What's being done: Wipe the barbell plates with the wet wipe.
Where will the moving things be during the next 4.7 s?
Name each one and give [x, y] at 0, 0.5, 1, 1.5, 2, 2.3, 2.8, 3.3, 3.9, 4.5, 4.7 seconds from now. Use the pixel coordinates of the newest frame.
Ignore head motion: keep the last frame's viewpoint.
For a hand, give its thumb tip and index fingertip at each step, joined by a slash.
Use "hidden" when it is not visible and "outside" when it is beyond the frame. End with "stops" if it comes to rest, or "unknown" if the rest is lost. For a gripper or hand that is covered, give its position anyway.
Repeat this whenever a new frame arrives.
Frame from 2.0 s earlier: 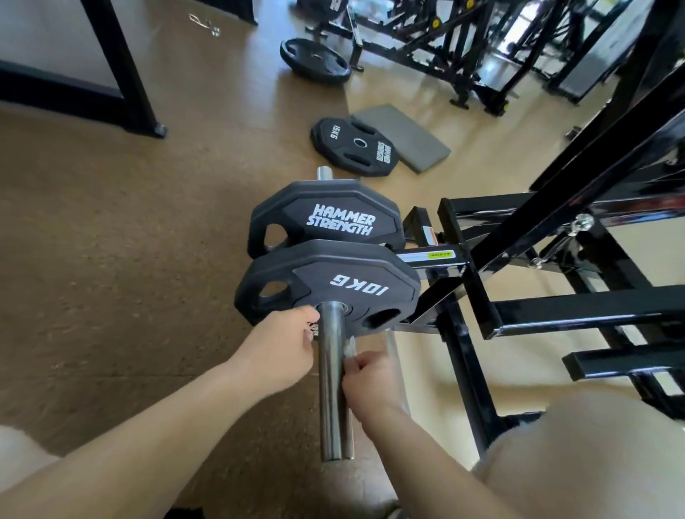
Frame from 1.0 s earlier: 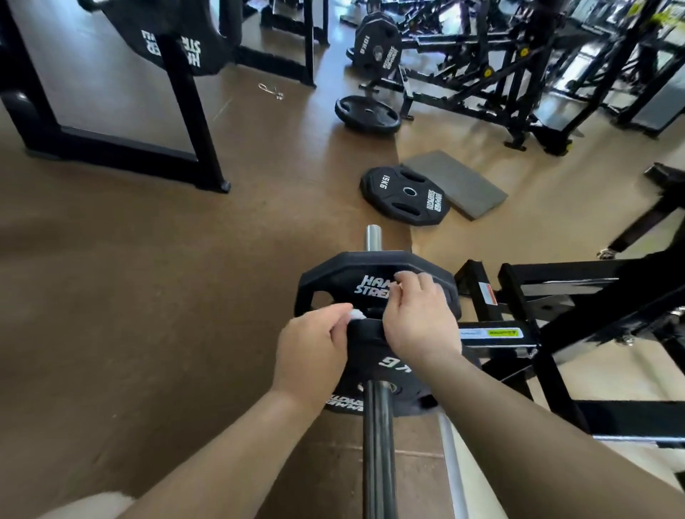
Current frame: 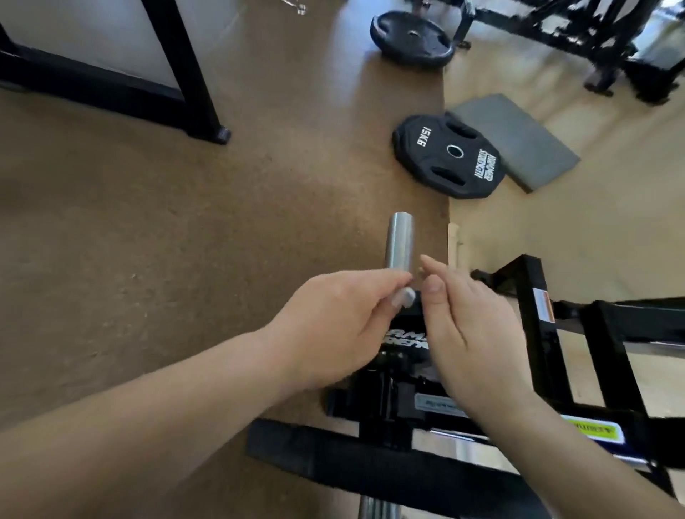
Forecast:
white wet wipe: [405, 297] [399, 297] hidden hidden hidden [395, 304] hidden hidden hidden hidden [423, 299]
black 10 kg weight plate: [394, 332] [390, 339] [390, 347] [395, 348] [398, 344] [400, 342] [396, 343] [396, 345] [394, 346] [401, 350] [402, 345]
left hand: [398, 294]/[416, 281] [379, 306]/[397, 295] [406, 318]/[416, 292] [447, 313]/[437, 316] [421, 297]/[412, 302] [398, 310]/[402, 291] [458, 333]/[443, 297] [450, 333]/[439, 282] [424, 327]/[427, 285] [475, 326]/[464, 318] [412, 314]/[423, 295]
right hand: [438, 279]/[419, 261] [418, 267]/[406, 243] [468, 289]/[444, 271] [479, 331]/[462, 302] [498, 330]/[480, 320] [548, 331]/[532, 305] [531, 345]/[528, 285] [472, 375]/[442, 290] [491, 343]/[476, 287] [503, 369]/[472, 301] [549, 348]/[526, 304]

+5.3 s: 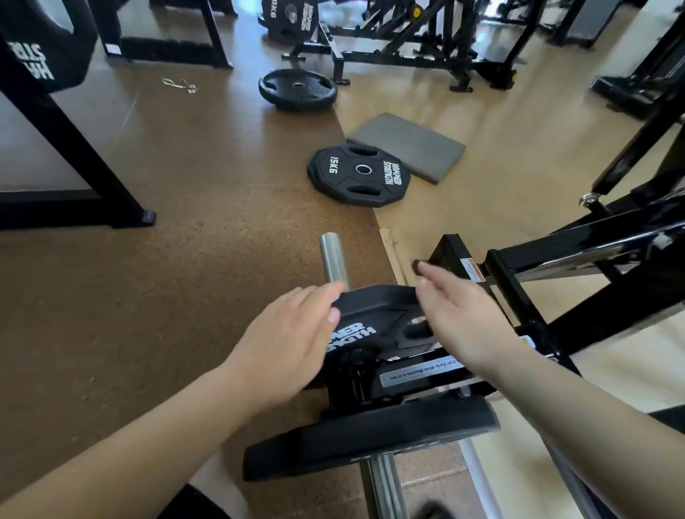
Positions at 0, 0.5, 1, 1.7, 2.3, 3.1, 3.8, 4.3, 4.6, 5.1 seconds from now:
white wet wipe: hidden hidden hidden [259, 324] [262, 290] [400, 280] [399, 294] [395, 298] [351, 292] [367, 287]
black 10 kg weight plate: [348, 337] [344, 338] [335, 328] [323, 320] [320, 303] [364, 317] [368, 301] [368, 308] [372, 288] [366, 287]
left hand: [330, 306]/[340, 288] [353, 292]/[364, 287] [282, 308]/[300, 315] [246, 320]/[258, 311] [252, 279]/[262, 286] [389, 274]/[402, 279] [383, 290]/[404, 298] [391, 289]/[414, 296] [351, 288]/[355, 293] [363, 283]/[369, 291]
right hand: [427, 282]/[416, 275] [407, 285]/[404, 299] [334, 261]/[339, 277] [334, 271]/[336, 281] [339, 265]/[337, 277] [450, 282]/[438, 296] [442, 275]/[453, 285] [454, 275]/[465, 289] [404, 280]/[438, 289] [394, 273]/[436, 288]

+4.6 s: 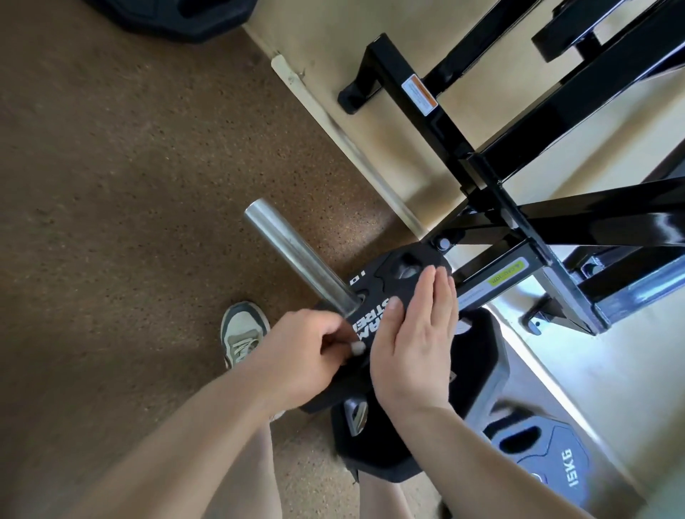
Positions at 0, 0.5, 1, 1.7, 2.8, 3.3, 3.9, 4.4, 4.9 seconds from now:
white wet wipe: [356, 347] [366, 326] [366, 328] [366, 331] [378, 295] [384, 279] [409, 296] [380, 328] [361, 339]
black 10 kg weight plate: [371, 324] [367, 330] [367, 325] [374, 321] [356, 317] [355, 308] [350, 332] [341, 337] [337, 337]
left hand: [353, 341]/[360, 344] [361, 326]/[370, 326] [387, 313]/[399, 314] [356, 341]/[371, 338] [374, 290]/[376, 297] [378, 273]/[397, 271] [403, 293]/[396, 303] [379, 318]/[376, 324] [361, 331]/[362, 340]
right hand: [401, 299]/[432, 268] [393, 314]/[433, 279] [408, 299]/[437, 272] [419, 295]/[443, 263] [434, 282]/[441, 262] [446, 313]/[432, 305] [461, 316]/[448, 329] [403, 383]/[423, 357] [440, 332]/[428, 337]

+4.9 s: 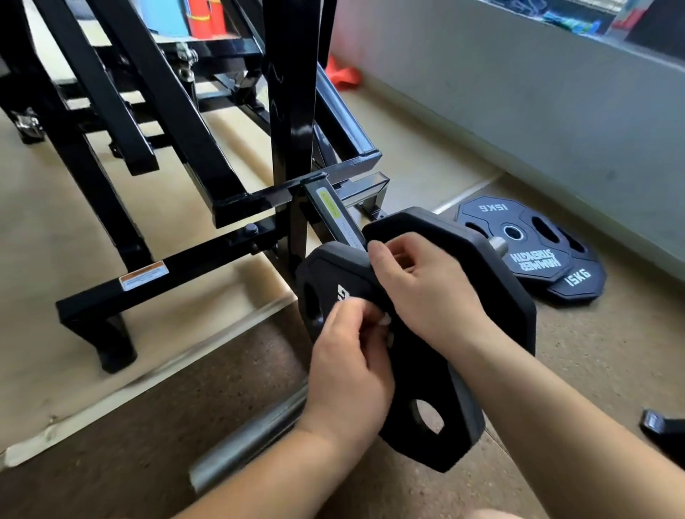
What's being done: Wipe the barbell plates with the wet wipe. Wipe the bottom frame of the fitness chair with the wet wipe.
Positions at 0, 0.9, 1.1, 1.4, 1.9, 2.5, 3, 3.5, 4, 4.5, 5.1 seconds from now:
white wet wipe: [385, 324] [333, 286] [379, 296] [328, 264] [326, 306] [374, 312] [419, 361] [288, 342] [183, 328] [96, 315] [104, 300]
black 10 kg weight plate: [383, 355] [375, 350] [377, 352] [374, 353] [385, 352] [382, 348] [376, 342] [371, 343] [390, 353] [420, 356] [420, 356]
left hand: [377, 326]/[386, 322] [328, 278]/[332, 275] [375, 295]/[381, 289] [324, 270]/[329, 261] [322, 296]/[320, 296] [365, 315]/[372, 309] [409, 366]/[420, 362] [399, 368]/[403, 364] [366, 316]/[378, 314] [92, 305]/[93, 307] [95, 308]/[101, 308]
right hand: [375, 237]/[382, 257] [408, 313]/[398, 277] [394, 284]/[385, 251] [433, 299]/[405, 329] [391, 242]/[388, 237] [404, 237]/[396, 229] [419, 258]/[412, 234] [447, 317]/[412, 301] [347, 215]/[353, 248] [133, 299]/[139, 302] [99, 306]/[115, 314]

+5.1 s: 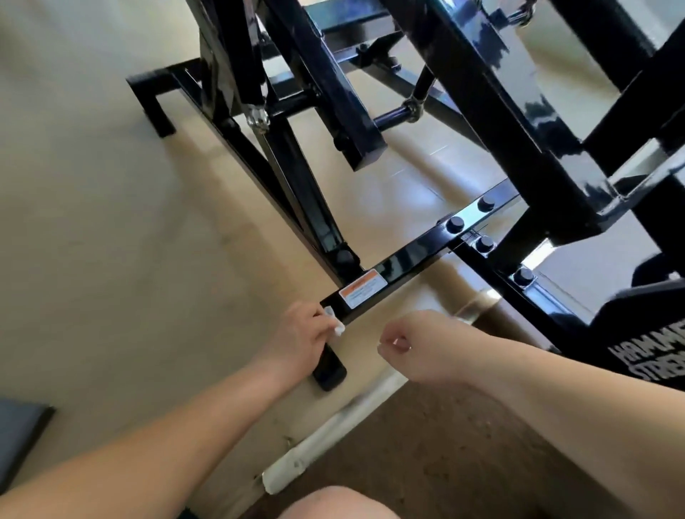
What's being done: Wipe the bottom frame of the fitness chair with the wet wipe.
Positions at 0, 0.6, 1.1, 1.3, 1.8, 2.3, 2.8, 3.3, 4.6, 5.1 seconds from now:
white wet wipe: [334, 321] [343, 303] [341, 297] [340, 294] [337, 294] [335, 294] [346, 355] [330, 360] [295, 309] [304, 318]
left hand: [326, 330]/[334, 330] [332, 310]/[342, 313] [326, 301]/[333, 292] [322, 295]/[321, 276] [347, 290]/[367, 272] [294, 299]/[312, 277] [265, 333]/[277, 323] [288, 399]/[298, 390] [286, 309]/[293, 307] [294, 324]/[305, 323]
right hand: [378, 343]/[382, 348] [351, 309]/[348, 318] [347, 316]/[322, 283] [347, 315]/[341, 298] [386, 273]/[380, 253] [346, 326]/[333, 295] [345, 369]/[347, 365] [336, 389]/[326, 364] [298, 296]/[292, 277] [300, 297]/[296, 287]

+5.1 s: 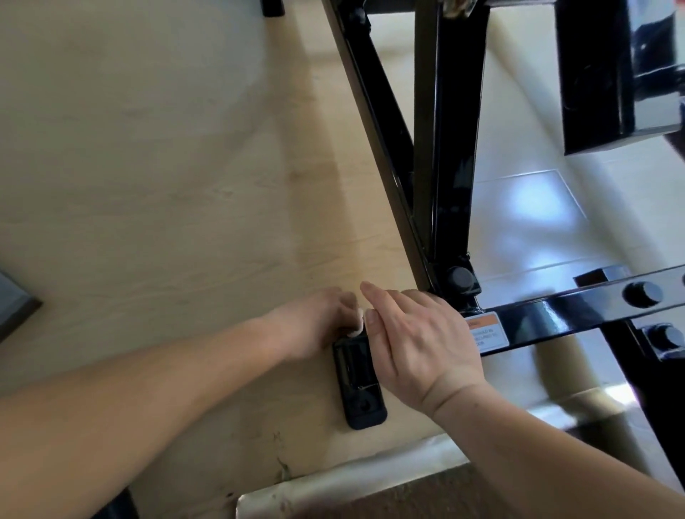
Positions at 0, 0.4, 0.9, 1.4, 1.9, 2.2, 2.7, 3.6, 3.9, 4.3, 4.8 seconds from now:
white wet wipe: [358, 322] [291, 347] [519, 379] [669, 423] outside outside outside hidden hidden hidden hidden
left hand: [344, 327]/[356, 328] [281, 345]/[289, 351] [497, 375]/[509, 371] [664, 455]/[684, 469] [604, 445]/[601, 418] [587, 440]/[564, 405] [502, 416]/[498, 363] [548, 389]/[567, 379] [547, 325]/[541, 324] [480, 351]/[520, 317] [408, 355]/[441, 344]
right hand: [375, 310]/[370, 287] [376, 311]/[371, 290] [564, 415]/[555, 409] [683, 456]/[642, 442] outside [676, 439]/outside [625, 431]/[675, 425] [571, 439]/[548, 383] [578, 375]/[563, 361] [568, 371]/[556, 348] [652, 403]/[616, 417]

